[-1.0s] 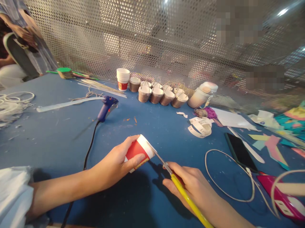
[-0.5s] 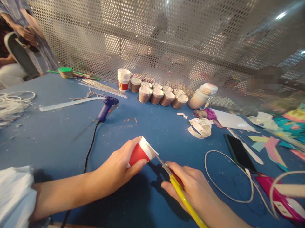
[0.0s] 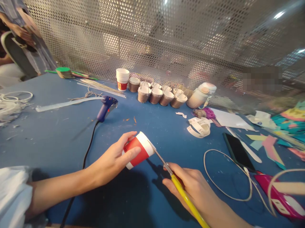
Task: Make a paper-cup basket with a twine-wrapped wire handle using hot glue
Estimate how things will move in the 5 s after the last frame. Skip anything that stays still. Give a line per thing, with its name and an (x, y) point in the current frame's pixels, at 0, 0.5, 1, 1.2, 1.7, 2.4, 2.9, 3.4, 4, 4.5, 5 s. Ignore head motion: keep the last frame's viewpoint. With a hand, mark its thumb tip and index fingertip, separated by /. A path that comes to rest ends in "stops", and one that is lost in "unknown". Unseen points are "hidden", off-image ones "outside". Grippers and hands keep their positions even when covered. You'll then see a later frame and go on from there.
white paper cup rim ring: hidden hidden hidden hidden (148, 141) (148, 141) (146, 139) (149, 140) (133, 130) stops
left hand: (139, 148)/(138, 137) (142, 156)/(139, 141) (141, 152)/(140, 141) (141, 154)/(139, 140) (141, 152)/(140, 142) (142, 155)/(141, 144) (142, 154)/(141, 142) (144, 159)/(142, 145) (146, 159)/(141, 142) (143, 152)/(139, 134) (143, 154)/(140, 137)
right hand: (163, 180)/(164, 174) (162, 178)/(164, 173) (161, 180)/(165, 174) (161, 180)/(164, 175) (161, 179)/(165, 173) (161, 179)/(166, 175) (162, 180)/(166, 180) (161, 178)/(165, 173) (162, 174)/(166, 171) (162, 171)/(165, 159) (162, 174)/(165, 164)

